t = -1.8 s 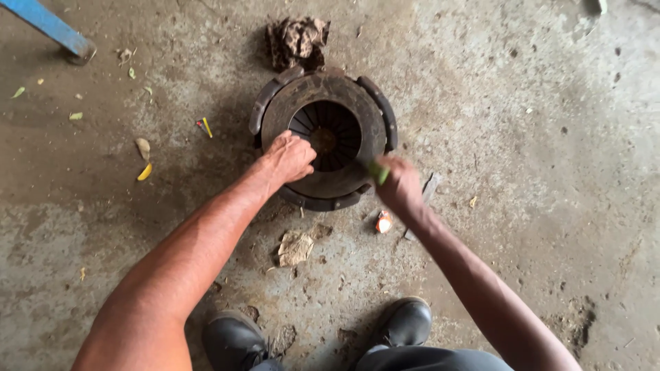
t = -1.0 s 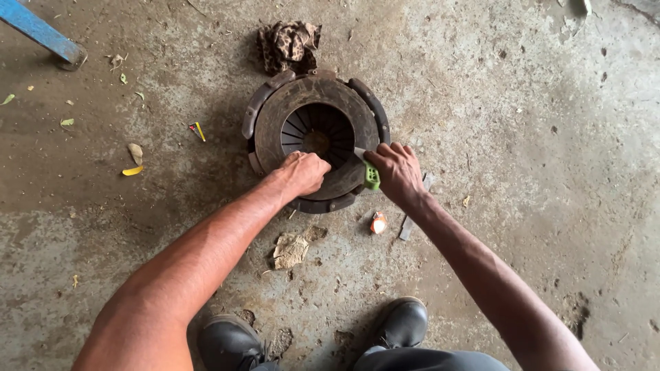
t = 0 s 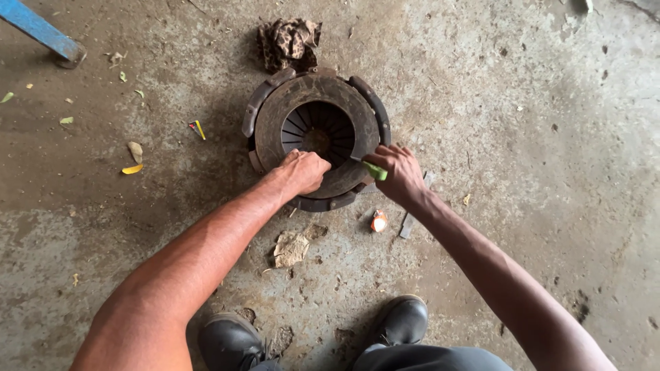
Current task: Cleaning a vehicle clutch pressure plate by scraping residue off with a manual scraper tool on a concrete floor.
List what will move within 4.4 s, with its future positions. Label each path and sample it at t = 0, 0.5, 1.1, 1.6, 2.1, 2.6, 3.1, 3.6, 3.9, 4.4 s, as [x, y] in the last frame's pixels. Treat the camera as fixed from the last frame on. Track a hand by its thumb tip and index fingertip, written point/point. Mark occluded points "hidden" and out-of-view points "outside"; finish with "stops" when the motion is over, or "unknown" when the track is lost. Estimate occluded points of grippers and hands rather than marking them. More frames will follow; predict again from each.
green-handled scraper: [371, 168] [371, 163] [369, 165] [375, 158] [359, 171] [370, 161] [377, 155] [367, 181] [368, 188] [369, 191]
left hand: [317, 173]/[319, 174] [315, 174]/[320, 174] [316, 173]/[319, 175] [303, 167]/[299, 169] [312, 168]/[304, 163] [319, 171]/[319, 171] [322, 174]/[317, 172] [317, 171]/[319, 174] stops
right hand: [370, 164]/[363, 159] [377, 157]/[365, 162] [372, 159]/[365, 166] [372, 160]/[371, 161] [362, 169]/[356, 174] [360, 165]/[364, 167] [376, 156]/[369, 158] [362, 182]/[365, 172] stops

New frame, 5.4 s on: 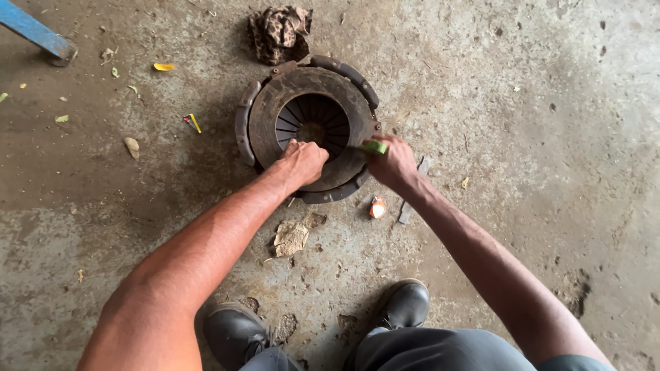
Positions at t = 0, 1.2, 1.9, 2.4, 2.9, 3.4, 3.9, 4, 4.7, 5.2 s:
green-handled scraper: [369, 147] [351, 150] [333, 165] [339, 201] [340, 201] [352, 169] [372, 137] [376, 139] [365, 179] [367, 153]
left hand: [312, 164]/[317, 167] [319, 164]/[318, 168] [309, 166]/[312, 174] [316, 175]/[320, 173] [316, 161]/[319, 160] [313, 157]/[321, 153] [303, 171]/[295, 163] [303, 171]/[289, 165] [330, 159]/[328, 156] [329, 135]/[334, 134]
right hand: [369, 144]/[360, 146] [346, 164]/[356, 167] [334, 173]/[332, 171] [337, 207]/[334, 196] [344, 207]/[328, 198] [352, 169]/[339, 163] [366, 147]/[367, 149] [366, 147]/[370, 147] [362, 179]/[361, 166] [363, 150]/[357, 137]

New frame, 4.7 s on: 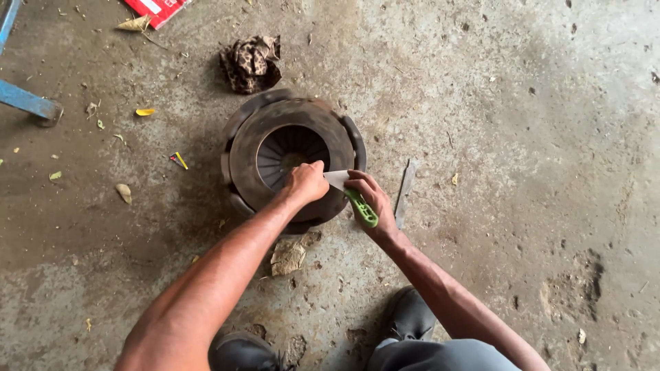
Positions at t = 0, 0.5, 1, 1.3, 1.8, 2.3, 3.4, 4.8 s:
green-handled scraper: [352, 195] [352, 168] [352, 165] [354, 166] [349, 155] [347, 161] [345, 151] [348, 141]
left hand: [319, 177]/[317, 174] [315, 154]/[320, 153] [324, 140]/[320, 153] [325, 141]/[319, 154] [323, 145]/[314, 153] [321, 142]/[316, 165] [320, 143]/[317, 173] [327, 147]/[319, 174]
right hand: [349, 195]/[347, 183] [348, 165]/[339, 154] [347, 160]/[340, 150] [346, 162]/[339, 151] [343, 151]/[336, 140] [339, 153]/[332, 147] [341, 145]/[332, 137] [340, 138]/[331, 129]

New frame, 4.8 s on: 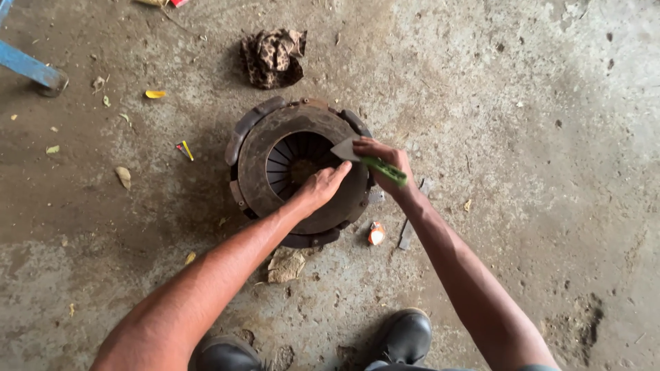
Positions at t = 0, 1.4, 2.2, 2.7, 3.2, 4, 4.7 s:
green-handled scraper: [369, 161] [378, 160] [374, 154] [370, 157] [374, 203] [378, 172] [384, 176]
left hand: [347, 164]/[334, 189] [327, 167]/[328, 170] [303, 144]/[288, 94] [299, 141]/[278, 98] [288, 145]/[265, 101] [314, 160]/[314, 152] [307, 166]/[299, 169]
right hand: [361, 156]/[354, 146] [371, 152]/[363, 147] [367, 150]/[359, 142] [362, 150]/[357, 145] [370, 193]/[362, 190] [371, 172]/[371, 172] [374, 183]/[372, 189]

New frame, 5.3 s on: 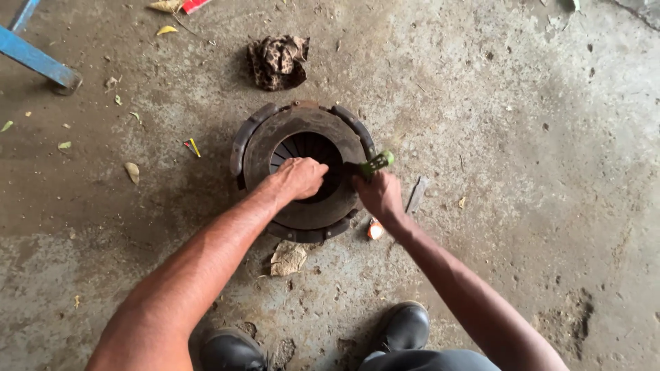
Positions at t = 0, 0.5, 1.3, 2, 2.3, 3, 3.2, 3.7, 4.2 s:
green-handled scraper: [369, 166] [376, 165] [459, 182] [441, 171] stops
flat grey metal strip: [414, 204] [414, 204] [414, 204] [408, 192] [404, 214] [372, 199] [373, 177] [378, 177] [374, 155]
left hand: [319, 178]/[317, 175] [298, 181]/[293, 181] [307, 205]/[293, 196] [338, 199]/[328, 197] [342, 177]/[338, 180] [324, 169]/[329, 170] [343, 189]/[340, 184] [344, 190]/[337, 182] [342, 191]/[335, 182]
right hand: [362, 171]/[359, 171] [363, 176]/[360, 177] [438, 177]/[434, 177] [418, 204]/[418, 197] [403, 191]/[396, 190] [372, 210]/[368, 191] [372, 191]/[367, 174] [374, 184]/[369, 172] [372, 165]/[364, 154]

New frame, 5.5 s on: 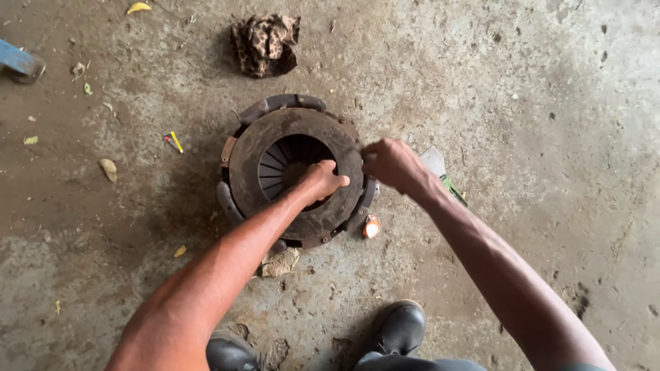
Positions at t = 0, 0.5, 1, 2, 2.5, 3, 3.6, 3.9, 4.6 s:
left hand: [349, 181]/[335, 181] [344, 181]/[332, 178] [345, 184]/[331, 179] [345, 186]/[332, 177] [344, 189]/[331, 181] [344, 189]/[332, 176] [343, 190]/[331, 179] stops

